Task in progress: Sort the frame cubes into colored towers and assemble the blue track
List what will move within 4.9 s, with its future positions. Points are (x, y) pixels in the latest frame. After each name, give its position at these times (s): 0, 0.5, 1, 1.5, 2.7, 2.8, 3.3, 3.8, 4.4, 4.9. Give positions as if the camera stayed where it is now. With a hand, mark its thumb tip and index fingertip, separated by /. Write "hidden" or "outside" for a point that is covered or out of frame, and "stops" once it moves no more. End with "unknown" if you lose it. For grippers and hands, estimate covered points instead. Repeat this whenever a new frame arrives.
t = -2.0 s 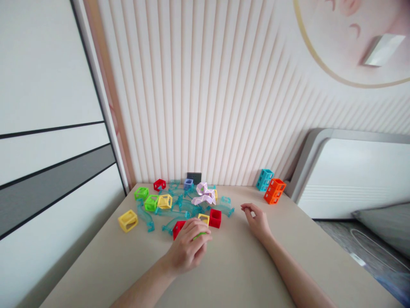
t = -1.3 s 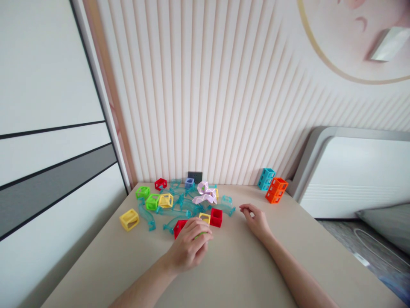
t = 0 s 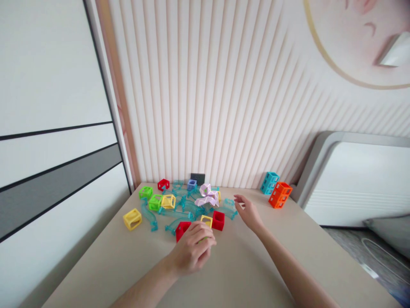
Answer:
yellow frame cube: (218, 196) (219, 196) (218, 195) (217, 189) (220, 197) (220, 196) (222, 194) (225, 230) (219, 240) (220, 237)
green frame cube: hidden hidden (213, 188) (210, 183) (211, 202) (211, 202) (214, 200) stops
pale pink plastic track pieces: (208, 196) (208, 196) (208, 196) (198, 191) stops
left hand: (208, 243)/(216, 246) (208, 243)/(217, 246) (208, 244)/(217, 246) (207, 244)/(216, 246) (147, 258)/(163, 255) (150, 258)/(166, 255) (174, 257)/(188, 254) (190, 256)/(200, 247) (205, 259)/(211, 242) (199, 263)/(212, 253)
right hand: (236, 203)/(232, 197) (218, 201)/(214, 193) (216, 199)/(215, 191) (218, 184)/(215, 188) (220, 180)/(217, 193) (220, 181)/(217, 193) (223, 180)/(217, 189) (226, 212)/(221, 223) (214, 224)/(209, 226) (214, 220)/(208, 222)

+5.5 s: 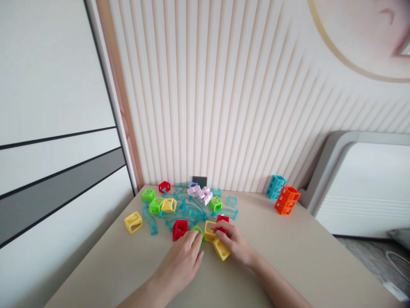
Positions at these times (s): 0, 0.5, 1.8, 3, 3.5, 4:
yellow frame cube: (222, 248) (225, 245) (234, 229) (230, 236) (227, 244) (226, 260)
yellow frame cube: (211, 231) (213, 227) (213, 242) (205, 223) (192, 216) (193, 216)
green frame cube: (198, 233) hidden (198, 248) (191, 241) stops
left hand: (198, 249)/(204, 236) (204, 237)/(215, 228) (210, 250)/(215, 229) (204, 231)/(199, 213) (193, 218)/(187, 206) (193, 218)/(189, 206)
right hand: (215, 230)/(211, 231) (220, 227)/(215, 227) (232, 214)/(224, 207) (231, 215)/(222, 215) (227, 220)/(217, 222) (219, 236)/(204, 236)

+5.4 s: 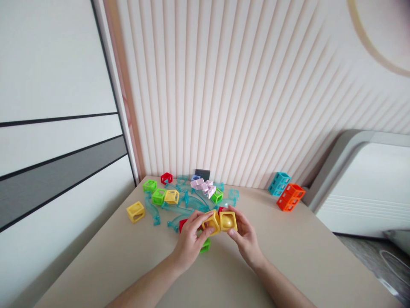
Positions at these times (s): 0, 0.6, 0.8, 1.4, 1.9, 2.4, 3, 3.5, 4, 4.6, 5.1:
yellow frame cube: (228, 222) (226, 222) (225, 225) (225, 234) (222, 230) (234, 281) (242, 286) (239, 268) (223, 235) (258, 199) (252, 187)
yellow frame cube: (212, 223) (212, 221) (209, 224) (209, 233) (206, 228) (218, 286) (219, 286) (215, 266) (210, 252) (251, 202) (248, 204)
left hand: (211, 227)/(214, 214) (211, 227)/(208, 210) (218, 238)/(208, 206) (215, 241)/(214, 217) (219, 240)/(208, 224) (219, 284)/(230, 266) outside/(221, 277) (232, 293)/(227, 256) (215, 251)/(211, 231) (204, 262)/(215, 248) unknown
right hand: (229, 230)/(229, 209) (233, 224)/(226, 211) (232, 226)/(226, 213) (222, 229)/(219, 216) (235, 224)/(224, 216) (231, 283)/(219, 256) outside/(223, 269) (234, 286)/(231, 248) (212, 284)/(237, 233) (249, 205)/(261, 192) (246, 188)/(265, 183)

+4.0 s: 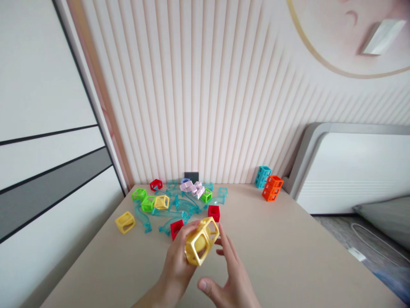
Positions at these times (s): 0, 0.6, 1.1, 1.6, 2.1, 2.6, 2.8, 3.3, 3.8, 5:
yellow frame cube: (209, 230) (242, 193) (238, 183) (242, 181) (234, 200) (233, 200) (229, 201) (216, 206) (214, 210) (213, 208)
yellow frame cube: (197, 247) (236, 197) (234, 199) (231, 202) (228, 205) (228, 203) (224, 201) (210, 205) (208, 214) (201, 206)
yellow frame cube: (126, 222) (126, 222) (126, 222) (126, 222) (126, 221) (115, 222) (139, 210) (203, 221) (201, 225) (198, 222)
left hand: (202, 246)/(197, 228) (193, 258)/(202, 243) unknown
right hand: (200, 276)/(221, 226) (234, 200)/(244, 187) (233, 184)/(249, 177) (236, 180)/(250, 178) (227, 204)/(236, 192) (227, 206)/(234, 193) (223, 207)/(230, 193) (216, 208)/(218, 199) (213, 215)/(214, 202) (215, 214)/(216, 200)

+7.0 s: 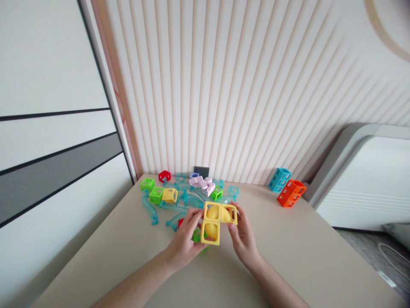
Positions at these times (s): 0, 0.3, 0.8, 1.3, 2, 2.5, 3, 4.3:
yellow frame cube: (229, 214) (228, 216) (227, 218) (227, 220) (229, 215) (229, 217) (229, 218) (224, 221)
yellow frame cube: (211, 233) (210, 235) (211, 241) (211, 244) (208, 230) (206, 227) (206, 228) (203, 237)
left hand: (211, 239)/(209, 212) (213, 242)/(210, 213) (214, 250)/(210, 215) (214, 254)/(208, 220) (209, 238)/(206, 209) (201, 229)/(203, 205) (201, 229)/(203, 205) (173, 198)/(170, 187)
right hand: (231, 222)/(231, 204) (231, 224)/(230, 206) (230, 228)/(227, 207) (230, 229)/(228, 208) (230, 222)/(232, 205) (225, 224)/(230, 209) (226, 226)/(231, 209) (223, 229)/(227, 211)

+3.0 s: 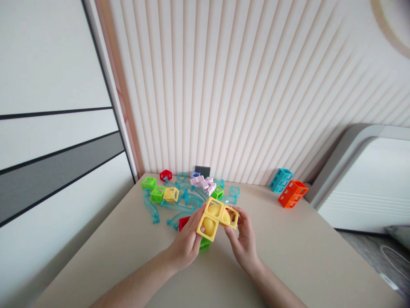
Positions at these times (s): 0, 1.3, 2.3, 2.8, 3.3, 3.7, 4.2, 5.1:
yellow frame cube: (230, 217) (225, 220) (222, 222) (222, 223) (222, 222) (237, 207) (232, 210) (230, 211)
yellow frame cube: (215, 209) (209, 215) (206, 219) (205, 219) (205, 220) (226, 195) (225, 196) (221, 198)
yellow frame cube: (208, 227) (204, 236) (203, 241) (202, 241) (203, 242) (217, 205) (214, 203) (211, 208)
yellow frame cube: (171, 195) (173, 194) (176, 188) (176, 186) (171, 183) (187, 194) (209, 227) (215, 236)
left hand: (202, 228)/(204, 204) (175, 197)/(172, 186) (175, 193)/(175, 183) (178, 195)/(173, 182) (174, 192)/(170, 179) (186, 207)/(186, 194) (203, 232)/(216, 228) (213, 247)/(224, 236)
right hand: (227, 225)/(232, 209) (224, 229)/(228, 211) (223, 230)/(225, 212) (222, 230)/(224, 212) (222, 230)/(224, 213) (238, 210)/(240, 203) (233, 211)/(237, 206) (228, 215)/(235, 208)

